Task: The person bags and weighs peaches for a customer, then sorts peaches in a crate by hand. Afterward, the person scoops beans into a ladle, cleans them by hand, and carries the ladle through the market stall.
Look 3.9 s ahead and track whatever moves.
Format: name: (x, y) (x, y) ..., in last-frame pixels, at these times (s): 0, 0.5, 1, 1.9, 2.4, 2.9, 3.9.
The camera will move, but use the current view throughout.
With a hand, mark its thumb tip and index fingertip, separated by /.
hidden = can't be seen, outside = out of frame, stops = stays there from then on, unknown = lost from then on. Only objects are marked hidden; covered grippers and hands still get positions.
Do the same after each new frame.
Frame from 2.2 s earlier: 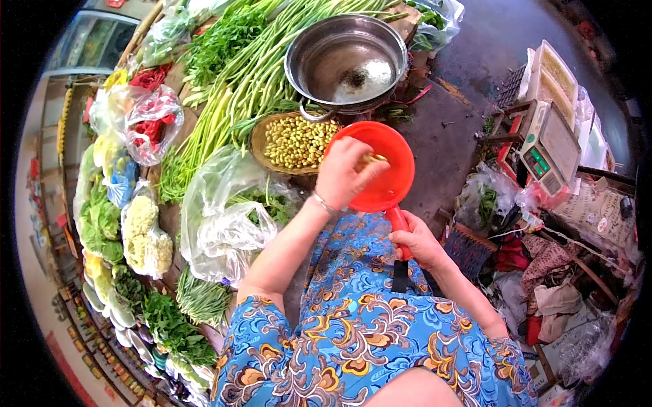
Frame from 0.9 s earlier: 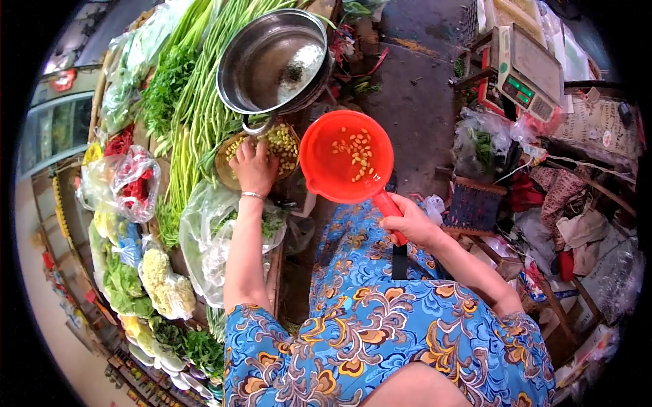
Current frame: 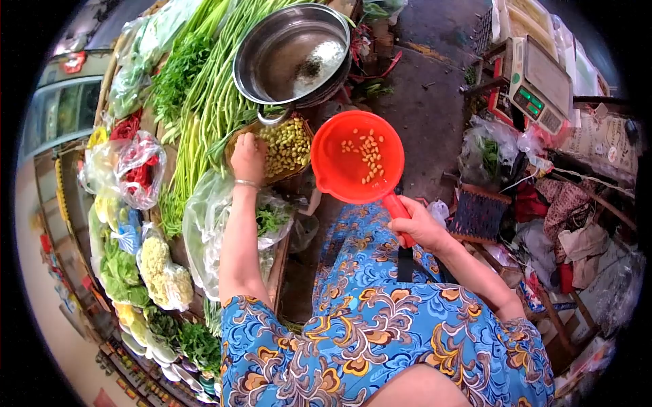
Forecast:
red plastic ladle: (358, 158) (348, 160) (351, 160) (354, 160) (356, 159) (374, 158) (419, 151)
left hand: (261, 141)/(253, 135) (279, 144)/(278, 145) (347, 162)/(347, 153) (284, 156)/(258, 139) (277, 149)/(266, 139) (270, 151)/(263, 140) (269, 147)/(263, 144)
right hand: (391, 224)/(386, 206) (385, 226)/(380, 209) (387, 226)/(381, 209) (390, 225)/(383, 208) (391, 225)/(384, 207) (400, 226)/(396, 213) (421, 230)/(416, 209)

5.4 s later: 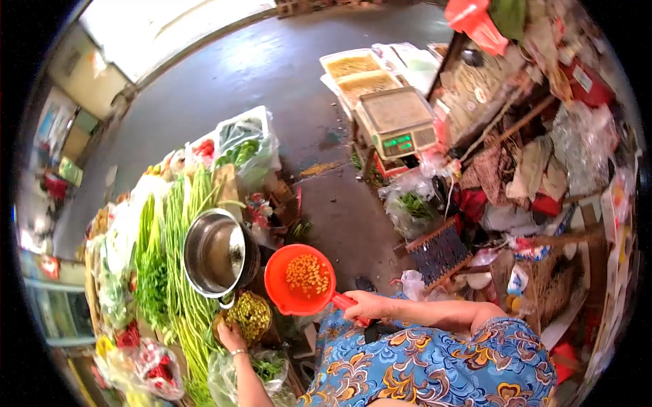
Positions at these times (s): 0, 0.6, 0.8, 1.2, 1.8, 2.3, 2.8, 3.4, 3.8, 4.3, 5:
red plastic ladle: (300, 280) (289, 300) (287, 302) (290, 300) (293, 298) (293, 298) (290, 300) (290, 305) stops
left hand: (231, 324)/(225, 320) (256, 306)/(257, 302) (280, 303)/(270, 290) (311, 306)/(307, 286) (269, 319)/(264, 311) (254, 330)/(236, 323) (247, 335)/(238, 324) (232, 331)/(225, 327) (279, 313)/(268, 305) (250, 349)/(242, 340) (252, 347)/(250, 346)
right hand: (345, 318)/(341, 310) (340, 327)/(328, 319) (341, 329)/(329, 320) (341, 327)/(331, 318) (343, 324)/(334, 314) (342, 322)/(334, 313) (339, 326)/(331, 318) (338, 329)/(328, 320) (335, 330)/(326, 321) (337, 328)/(328, 319) (340, 328)/(331, 319)

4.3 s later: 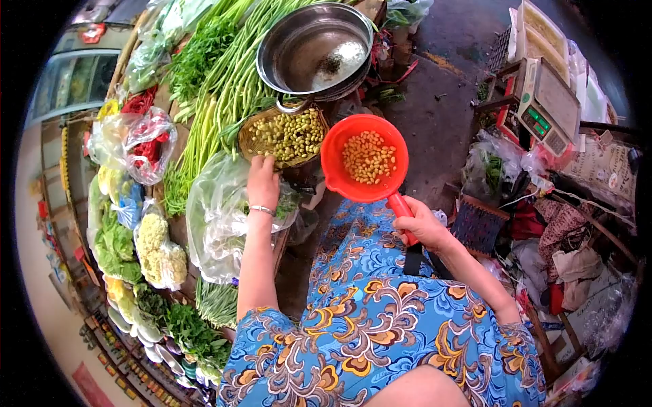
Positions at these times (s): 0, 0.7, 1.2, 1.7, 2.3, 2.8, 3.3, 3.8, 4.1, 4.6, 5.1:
red plastic ladle: (365, 158) (367, 161) (368, 163) (367, 164) (370, 164) (376, 165) (368, 163) (367, 157) (369, 152) (368, 142) (394, 113)
oval wicker basket of beans: (283, 135) (283, 135) (283, 135) (283, 135) (284, 135) (254, 133) (235, 131) stops
left hand: (272, 173)/(272, 157) (274, 171)/(274, 168) (273, 170)/(274, 165) (285, 160)/(284, 154) (300, 162)/(303, 165) (257, 157)/(258, 161) (251, 153)/(256, 159) (290, 158)/(289, 154) (349, 160)/(356, 142) (379, 164)/(390, 149) (410, 141)/(417, 126)
right hand: (395, 223)/(389, 205) (398, 226)/(391, 207) (398, 228)/(392, 211) (398, 229)/(391, 210) (398, 228)/(392, 210) (402, 229)/(396, 212) (398, 227)/(391, 209) (395, 222)/(390, 203) (395, 222)/(390, 205) (394, 215)/(392, 201) (419, 190)/(416, 176)

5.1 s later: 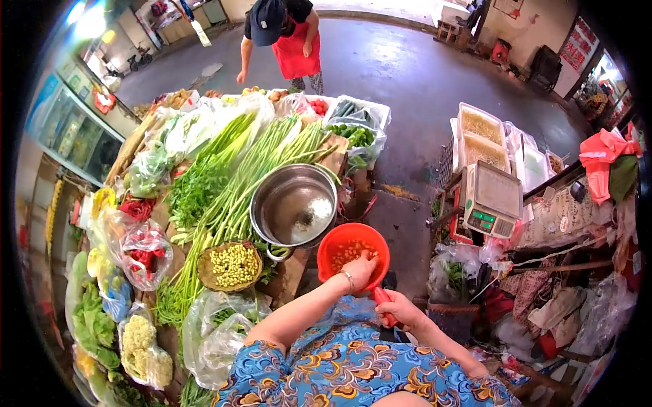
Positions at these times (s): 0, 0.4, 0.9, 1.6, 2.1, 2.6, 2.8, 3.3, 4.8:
red plastic ladle: (354, 257) (383, 237) (404, 224) (411, 216) (415, 205) (417, 186) (416, 176) (434, 146) (485, 77)
steel pot: (293, 206) (293, 206) (293, 206) (293, 206) (293, 206) (294, 206) (288, 213) (293, 212) (409, 67)
left hand: (368, 275)/(373, 262) (386, 252)/(391, 231) (405, 244)/(408, 228) (414, 232)/(415, 223) (401, 220)/(409, 208) (283, 245)/(269, 245) (273, 237)/(267, 244) (282, 235)/(280, 235) (405, 59)/(403, 58)
right hand: (377, 309)/(374, 300) (414, 283)/(408, 275) (437, 267)/(427, 260) (446, 257)/(435, 251) (448, 242)/(437, 235) (446, 224)/(436, 219) (445, 214)/(434, 210) (453, 182)/(445, 179) (483, 84)/(481, 87)

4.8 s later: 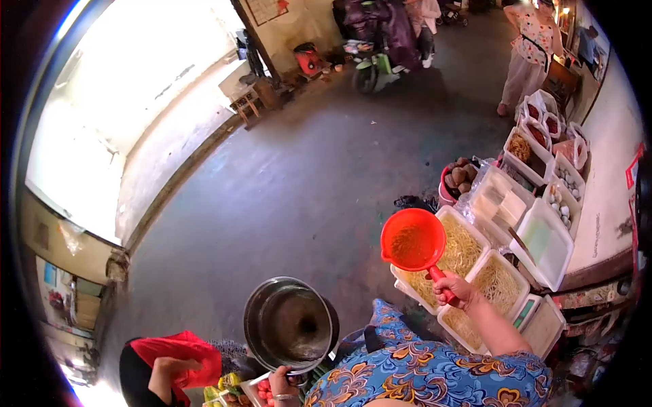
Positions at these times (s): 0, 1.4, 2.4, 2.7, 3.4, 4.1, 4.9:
red plastic ladle: (414, 240) (325, 72) (313, 36) (315, 34) (311, 35) (311, 31) (316, 26)
steel pot: (290, 326) (276, 99) (287, 45) (294, 42) (302, 43) stops
left hand: (289, 367)/(285, 371) (265, 110)/(264, 110) (279, 51)/(277, 51) (286, 46)/(285, 47) (294, 48)/(292, 49) (292, 42)/(289, 43) (317, 38)/(322, 38)
right hand: (436, 285)/(430, 279) (327, 77)/(329, 81) (312, 37)/(313, 39) (310, 35)/(312, 37) (305, 33)/(307, 36) (307, 30)/(309, 33) (311, 28)/(312, 30)

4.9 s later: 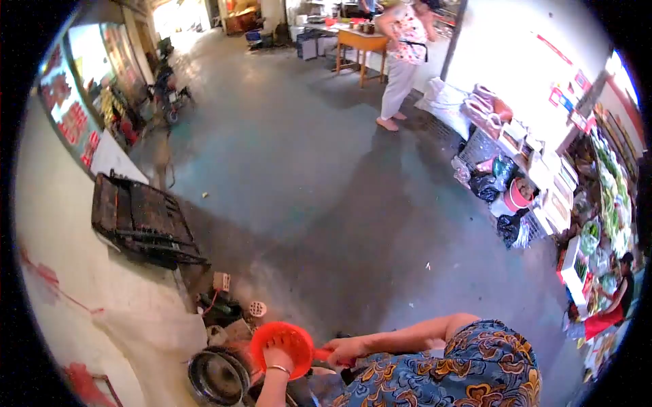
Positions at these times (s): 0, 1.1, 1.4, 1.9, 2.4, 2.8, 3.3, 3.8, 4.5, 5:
red plastic ladle: (282, 350) (300, 357) (294, 354) (273, 352) (253, 345) (261, 352) (307, 352) (332, 349) (331, 353) (310, 353)
left hand: (287, 350)/(284, 334) (311, 349)/(317, 347) (297, 339)/(302, 337) (199, 370)/(205, 373) (202, 364)/(195, 357) (270, 355)/(270, 341) (307, 359)/(308, 352) (342, 361)/(340, 359) (342, 350)/(344, 349) (251, 349)/(259, 354)
right hand: (330, 367)/(320, 364) (350, 368)/(341, 367) (346, 366)/(336, 365) (320, 368)/(313, 365) (297, 374)/(290, 367) (300, 381)/(295, 374) (349, 377)/(346, 374) (375, 373)/(371, 370) (374, 379)/(368, 375) (353, 384)/(344, 375)

